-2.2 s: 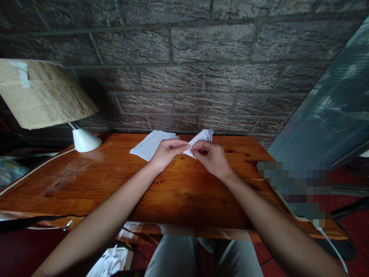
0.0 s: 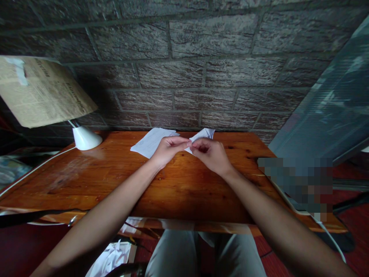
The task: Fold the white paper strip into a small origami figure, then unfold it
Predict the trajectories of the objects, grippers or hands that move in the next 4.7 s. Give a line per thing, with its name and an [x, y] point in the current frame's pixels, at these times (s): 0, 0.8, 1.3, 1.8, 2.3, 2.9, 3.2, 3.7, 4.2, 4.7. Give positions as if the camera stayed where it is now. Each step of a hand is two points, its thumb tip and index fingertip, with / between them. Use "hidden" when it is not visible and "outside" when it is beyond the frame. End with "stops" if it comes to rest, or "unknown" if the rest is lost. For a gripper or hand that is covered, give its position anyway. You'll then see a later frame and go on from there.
folded white origami paper: [199, 138] [198, 141] [193, 154] [191, 153] [192, 155] [191, 154] [192, 158] [189, 159] [198, 141] [197, 139]
left hand: [192, 145]/[191, 142] [193, 144]/[191, 136] [192, 146]/[191, 140] [190, 143]/[188, 138] [190, 139]/[190, 134] [191, 144]/[193, 145] [191, 146]/[192, 149] [194, 149]/[192, 154] [191, 149]/[190, 141] [186, 140]/[186, 139]
right hand: [191, 148]/[191, 149] [193, 145]/[193, 147] [193, 145]/[190, 144] [191, 145]/[190, 145] [192, 144]/[192, 145] [194, 141]/[195, 142] [195, 143]/[194, 142] [192, 149]/[191, 149] [206, 132]/[207, 131] [203, 139]/[205, 138]

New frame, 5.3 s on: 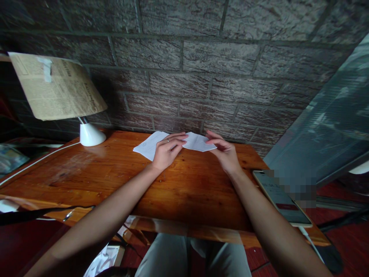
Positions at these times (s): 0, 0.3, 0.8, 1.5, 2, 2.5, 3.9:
folded white origami paper: [198, 142] [200, 146] [193, 148] [195, 149] [195, 145] [195, 147] [196, 155]
left hand: [186, 144]/[186, 145] [196, 148]/[192, 146] [194, 147]/[189, 147] [193, 148]/[194, 145] [195, 150]/[196, 145] [192, 147]/[191, 143] [195, 152]/[196, 151]
right hand: [206, 146]/[207, 143] [206, 142]/[208, 140] [197, 153]/[196, 150] [190, 158]/[192, 149] [195, 152]/[193, 146] [198, 148]/[198, 146] [200, 145]/[197, 146]

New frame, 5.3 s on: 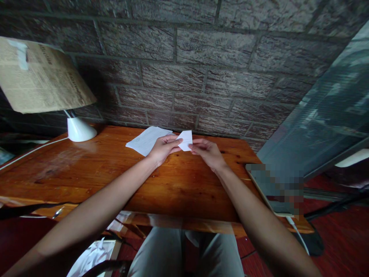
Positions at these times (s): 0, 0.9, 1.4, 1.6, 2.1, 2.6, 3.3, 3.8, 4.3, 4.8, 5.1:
folded white origami paper: [186, 141] [191, 137] [184, 142] [186, 139] [187, 139] [180, 145] [187, 150] stops
left hand: [183, 140]/[183, 138] [185, 144]/[184, 142] [178, 139]/[181, 140] [178, 137]/[180, 136] [180, 136]/[177, 125] [180, 135]/[177, 130] [187, 141]/[187, 139] [188, 142]/[188, 140] [190, 145]/[189, 139] [192, 150]/[191, 141] [190, 144]/[190, 143]
right hand: [188, 147]/[191, 141] [200, 135]/[197, 135] [193, 142]/[191, 142] [194, 142]/[194, 142] [195, 142]/[196, 143] [185, 157]/[184, 154] [190, 143]/[192, 140] stops

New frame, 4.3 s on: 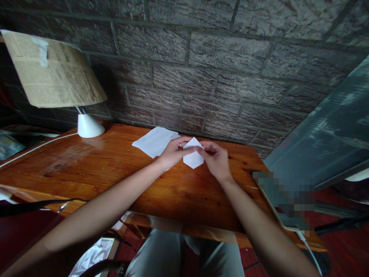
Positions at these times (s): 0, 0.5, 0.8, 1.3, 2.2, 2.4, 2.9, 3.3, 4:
left hand: [199, 149]/[197, 142] [200, 154]/[199, 144] [199, 147]/[198, 146] [200, 159]/[198, 133] [196, 143]/[196, 144] [195, 141]/[195, 142] [195, 142]/[195, 141] [194, 142]/[193, 143] [191, 138]/[189, 141]

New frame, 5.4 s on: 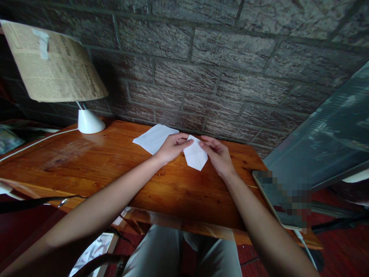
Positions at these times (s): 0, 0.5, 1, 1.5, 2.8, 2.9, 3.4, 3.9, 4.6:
folded white origami paper: [195, 153] [199, 143] [194, 141] [192, 141] [194, 151] [194, 150] [194, 149] [189, 142] [194, 144]
left hand: [196, 140]/[196, 141] [199, 159]/[200, 149] [188, 141]/[189, 129] [191, 136]/[192, 134] [196, 143]/[198, 147] [194, 139]/[197, 145] [194, 141]/[196, 142] [190, 139]/[192, 138] [193, 142]/[196, 141]
right hand: [200, 143]/[200, 137] [209, 138]/[208, 133] [203, 148]/[204, 145] [201, 150]/[201, 146] [198, 147]/[197, 143] [199, 146]/[198, 143] [196, 149]/[196, 141] [194, 154]/[191, 152] [194, 151]/[195, 150]

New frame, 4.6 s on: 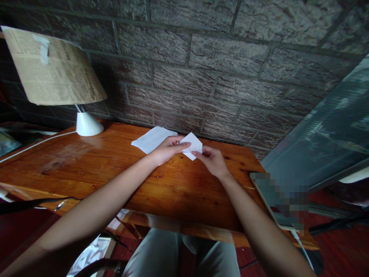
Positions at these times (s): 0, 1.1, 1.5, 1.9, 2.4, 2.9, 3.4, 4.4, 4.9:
folded white origami paper: [192, 146] [197, 164] [197, 167] [196, 167] [196, 168] [197, 164] [193, 157] [194, 156] [197, 152]
left hand: [191, 145]/[194, 143] [190, 171]/[191, 170] [189, 167]/[189, 165] [188, 165]/[187, 163] [188, 166]/[186, 161] [193, 153]/[192, 147] [195, 157]/[194, 148] [195, 154]/[195, 145] [196, 155]/[195, 150]
right hand: [192, 153]/[194, 152] [205, 163]/[204, 163] [205, 169]/[209, 170] [202, 169]/[202, 165] [202, 170]/[200, 161] [198, 158]/[197, 155] [196, 156]/[196, 151] [198, 149]/[196, 150] [202, 146]/[200, 147]

